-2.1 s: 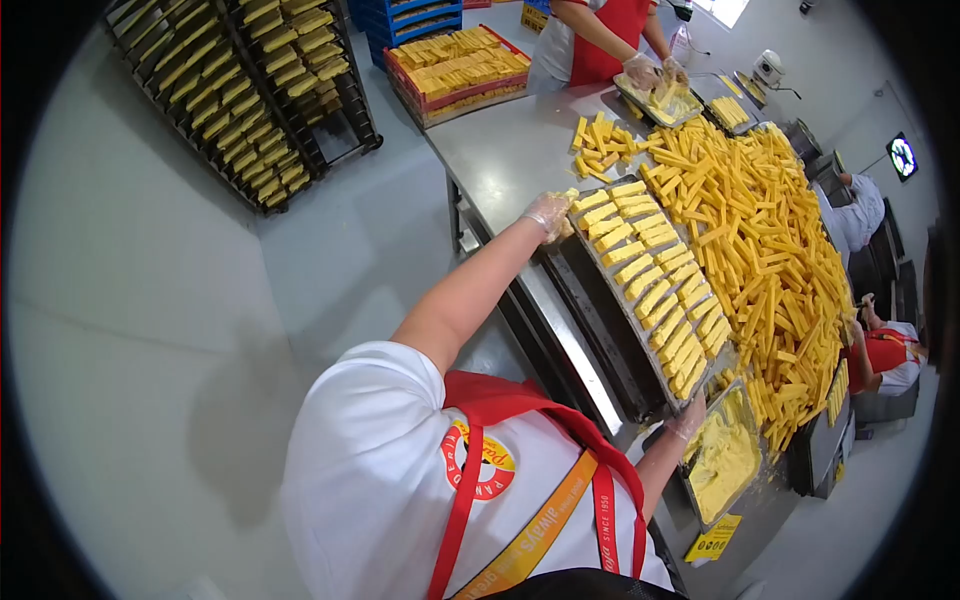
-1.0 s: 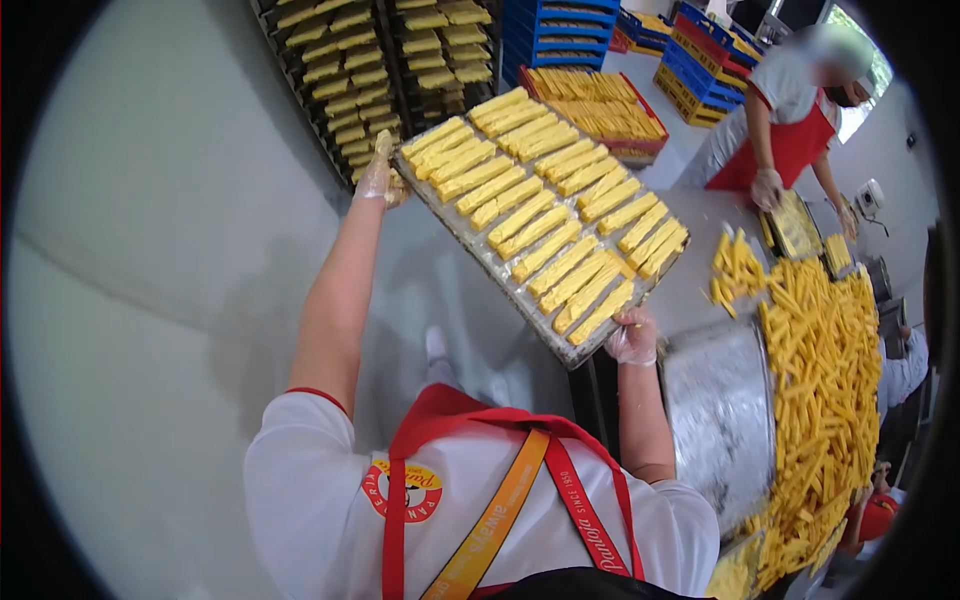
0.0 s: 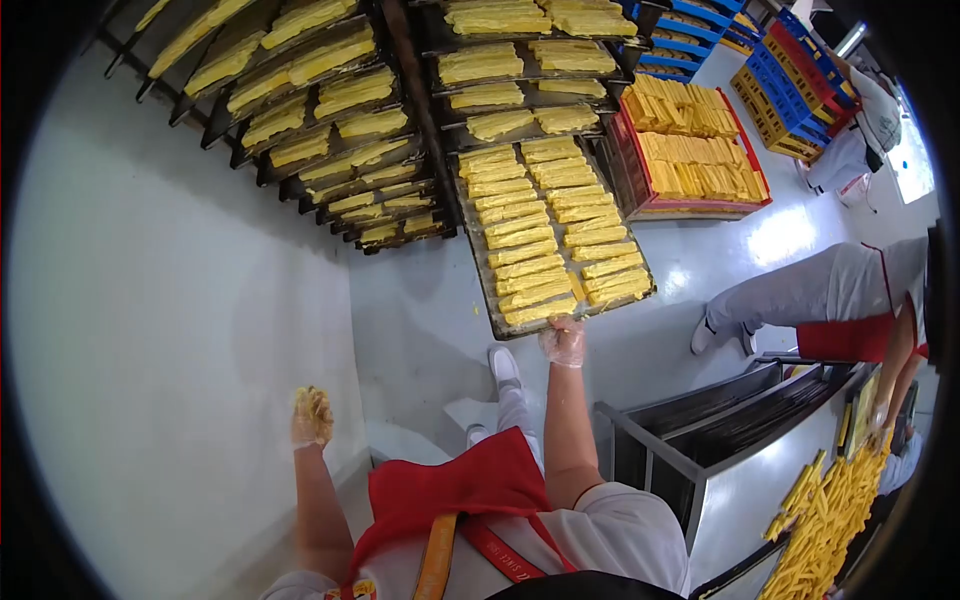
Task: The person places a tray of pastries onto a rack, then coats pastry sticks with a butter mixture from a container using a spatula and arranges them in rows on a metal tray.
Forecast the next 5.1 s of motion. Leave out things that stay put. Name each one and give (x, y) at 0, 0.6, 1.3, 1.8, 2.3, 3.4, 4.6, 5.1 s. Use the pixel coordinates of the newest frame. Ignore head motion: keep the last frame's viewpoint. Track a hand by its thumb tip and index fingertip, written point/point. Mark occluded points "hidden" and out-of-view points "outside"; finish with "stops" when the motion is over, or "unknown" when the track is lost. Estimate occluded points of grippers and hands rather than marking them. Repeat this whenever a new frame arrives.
metal tray of buttered pastries: (550, 229) (521, 140) (572, 206) hidden hidden hidden hidden hidden
left hand: (300, 390)/(311, 389) (330, 346)/(334, 342) (331, 423)/(332, 401) (550, 561)/(555, 527) outside outside outside outside
right hand: (553, 318)/(558, 302) (504, 161)/(511, 161) (649, 433)/(646, 442) outside unknown

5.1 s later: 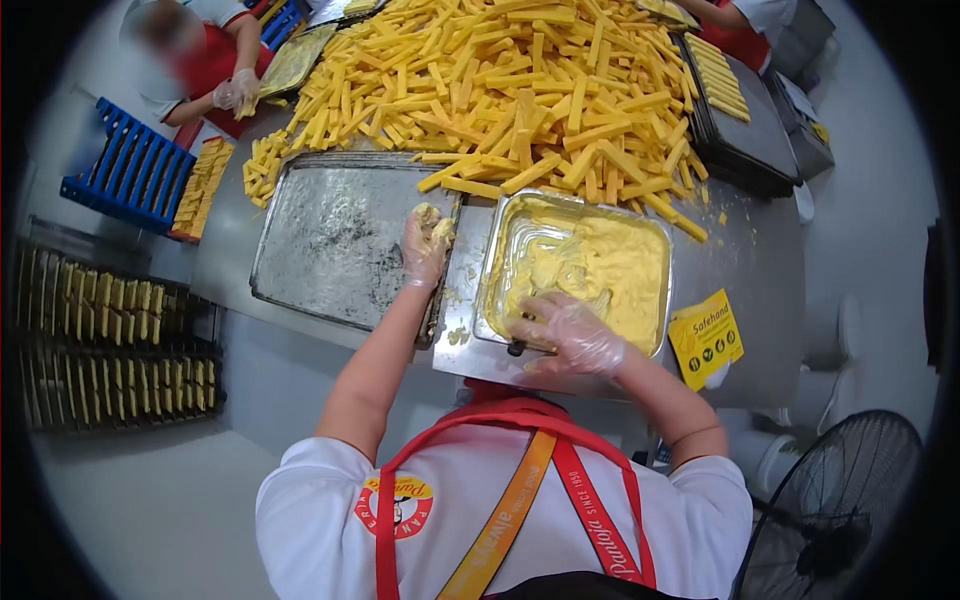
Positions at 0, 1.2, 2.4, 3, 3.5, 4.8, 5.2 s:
black-handled spatula: (525, 330) (615, 248) (616, 274) (624, 259) (625, 280) (596, 281) (618, 269)
yellow pastry stick: (470, 187) (490, 191) (555, 263) (556, 274) (314, 194) (280, 195) (280, 195)
yellow pastry stick: hidden hidden (471, 188) (471, 188) (471, 188) (442, 178) (581, 260)
left hand: (446, 224)/(432, 208) (452, 209)/(453, 194) (532, 281)/(534, 256) (525, 294)/(542, 284) (307, 222)/(299, 222) (422, 199)/(421, 179) (551, 276)/(552, 257)
right hand: (537, 366)/(514, 325) (609, 249)/(615, 250) (635, 275)/(630, 277) (627, 250)/(632, 257) (624, 268)/(632, 261) (590, 291)/(605, 284) (640, 262)/(636, 268)

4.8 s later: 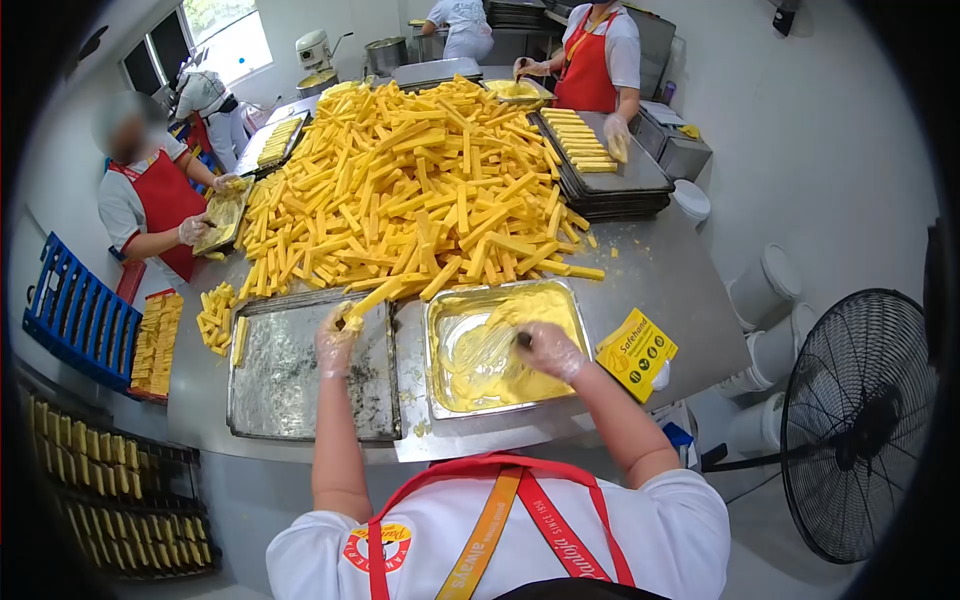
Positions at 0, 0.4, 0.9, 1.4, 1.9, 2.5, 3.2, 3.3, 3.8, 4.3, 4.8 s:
black-handled spatula: (518, 343) (532, 325) (538, 325) (546, 327) (536, 340) (504, 332) (542, 328) (537, 359) (542, 323) (528, 330) (529, 321)
yellow pastry stick: (372, 298) (498, 330) (495, 346) (415, 347) (246, 341) stops
yellow pastry stick: hidden hidden hidden hidden hidden (367, 285) (463, 331) (480, 346) (494, 339) (486, 343) (486, 348)
left hand: (361, 319)/(356, 303) (478, 350)/(474, 335) (480, 362)/(475, 345) (402, 363)/(394, 352) (246, 360)/(241, 360) (388, 298)/(383, 288) (445, 345)/(442, 324) (461, 357)/(460, 337) (469, 355)/(463, 329) (463, 354)/(458, 343) (457, 364)/(470, 354)
right hand: (511, 349)/(522, 340) (535, 309)/(536, 316) (533, 318)/(541, 324) (543, 320)/(550, 327) (530, 327)/(540, 331) (499, 326)/(508, 320) (536, 327)/(545, 323) (533, 356)/(540, 352) (539, 319)/(544, 324) (533, 320)/(532, 326) (525, 314)/(530, 317)

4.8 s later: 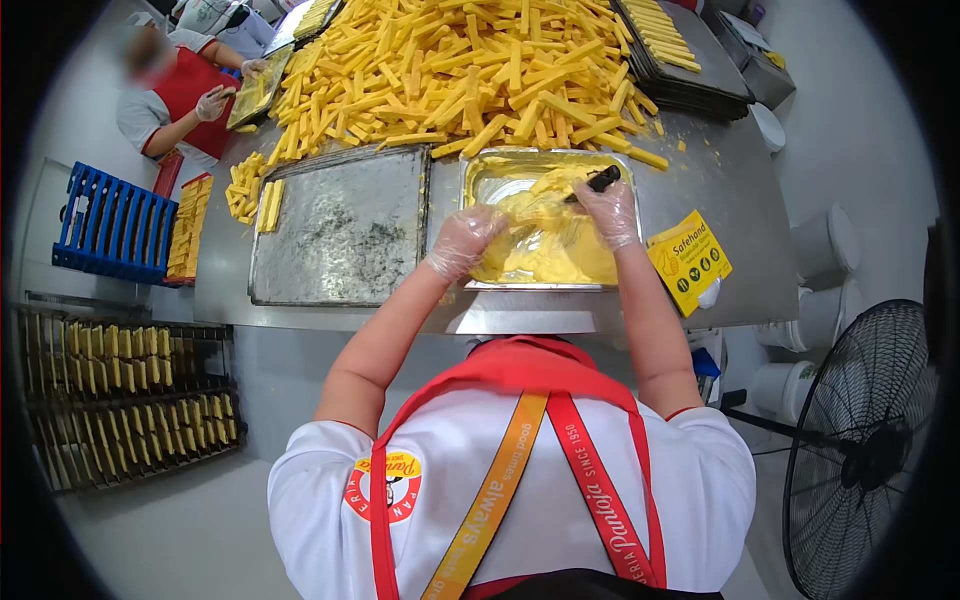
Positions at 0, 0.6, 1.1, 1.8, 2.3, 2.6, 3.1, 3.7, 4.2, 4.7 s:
black-handled spatula: (579, 193) (588, 210) (538, 228) (596, 191) (579, 191) (582, 199) (566, 203) (585, 202) (576, 206) (586, 182)
yellow pastry stick: (525, 214) (325, 175) (285, 198) stops
yellow pastry stick: (451, 147) (451, 147) (451, 147) (451, 143) (522, 210) (526, 210) (525, 205) (432, 193) (291, 201) (291, 202)
left hand: (491, 230)/(506, 219) (318, 200)/(314, 201) (288, 213)/(274, 210) (463, 149)/(456, 142) (504, 216)/(502, 193) (513, 222)/(501, 192) (504, 221)/(498, 208) (417, 211)/(407, 206) (285, 221)/(284, 224) (440, 149)/(428, 140)
right hand: (575, 184)/(580, 189) (587, 195)/(595, 191) (533, 224)/(541, 221) (590, 189)/(598, 188) (580, 185)/(581, 188) (583, 189)/(588, 195) (573, 188)/(575, 201) (580, 196)/(589, 196) (568, 196)/(578, 198) (574, 178)/(585, 179)

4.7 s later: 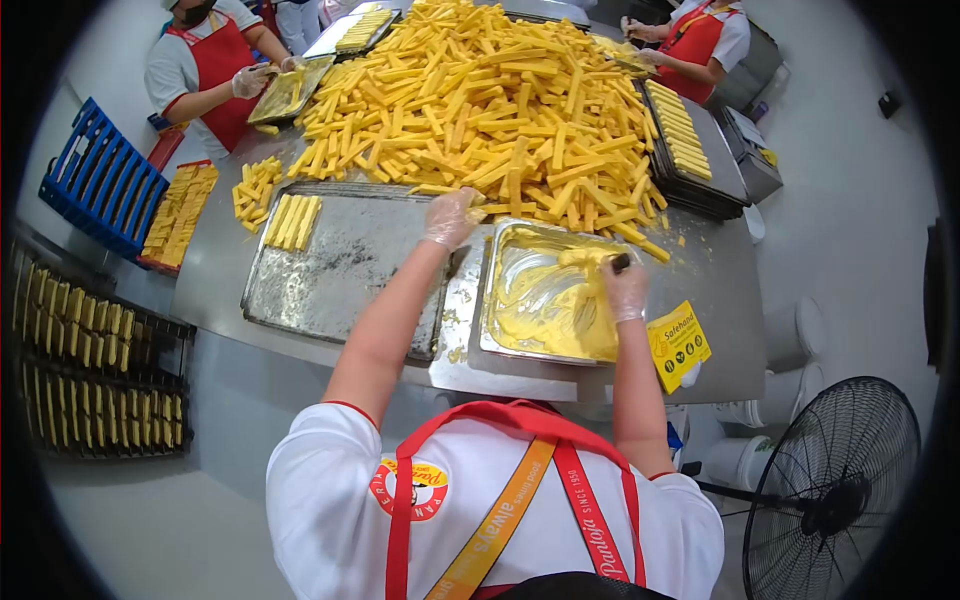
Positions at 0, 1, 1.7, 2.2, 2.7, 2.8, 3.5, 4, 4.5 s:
black-handled spatula: (609, 268) (620, 281) (601, 281) (607, 285) (610, 295) (608, 297) (615, 271) (591, 294) (619, 286)
yellow pastry stick: (489, 208) (544, 280) (551, 284) (549, 284) (366, 217) (320, 223) stops
yellow pastry stick: hidden (446, 192) (446, 192) (446, 192) (446, 192) (446, 192) (455, 192) (448, 185) (547, 283)
left hand: (482, 211)/(471, 199) (540, 281)/(543, 270) (546, 297)/(545, 264) (530, 296)/(526, 284) (362, 237)/(354, 238) (318, 239)/(313, 240) (441, 198)/(443, 189) (437, 182)/(441, 171) (534, 292)/(541, 270)
right hand: (600, 264)/(608, 266) (613, 284)/(620, 285) (603, 276)/(601, 280) (608, 277)/(615, 288) (611, 282)/(613, 286) (608, 286)/(610, 289) (606, 267)/(609, 270) (589, 297)/(594, 292) (612, 291)/(619, 289)

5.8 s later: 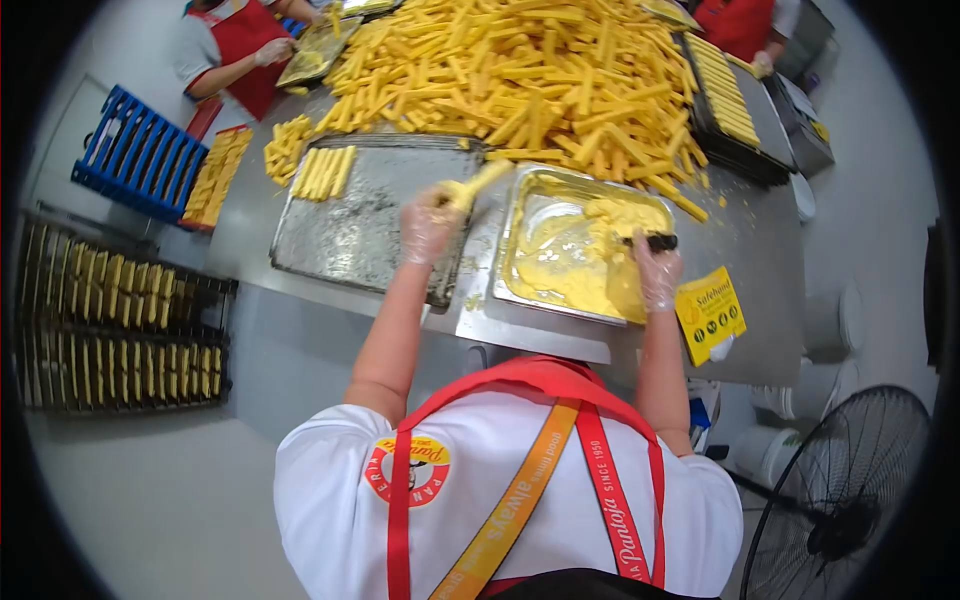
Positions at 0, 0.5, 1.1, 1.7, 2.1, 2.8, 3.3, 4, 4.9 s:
black-handled spatula: (639, 242) (632, 243) (577, 247) (641, 225) (637, 226) (644, 229) (626, 235) (629, 245) (630, 228)
yellow pastry stick: (480, 181) (352, 169) stops
yellow pastry stick: (519, 154) (519, 154) (534, 155) (574, 225) (580, 223) (583, 236) (571, 233) (359, 173) (362, 170)
left hand: (459, 203)/(453, 194) (346, 190)/(340, 190) (509, 158)/(509, 148) (556, 229)/(561, 207) (557, 228)/(562, 201) (561, 246)/(567, 228) (550, 238)/(546, 225) (352, 193)/(346, 194) (469, 161)/(461, 141)
right hand: (636, 234)/(641, 242) (628, 236)/(632, 243) (579, 246)/(588, 245) (642, 218)/(649, 220) (637, 221)/(639, 220) (642, 227)/(649, 229) (632, 227)/(634, 222) (625, 235)/(633, 234) (640, 213)/(628, 229)

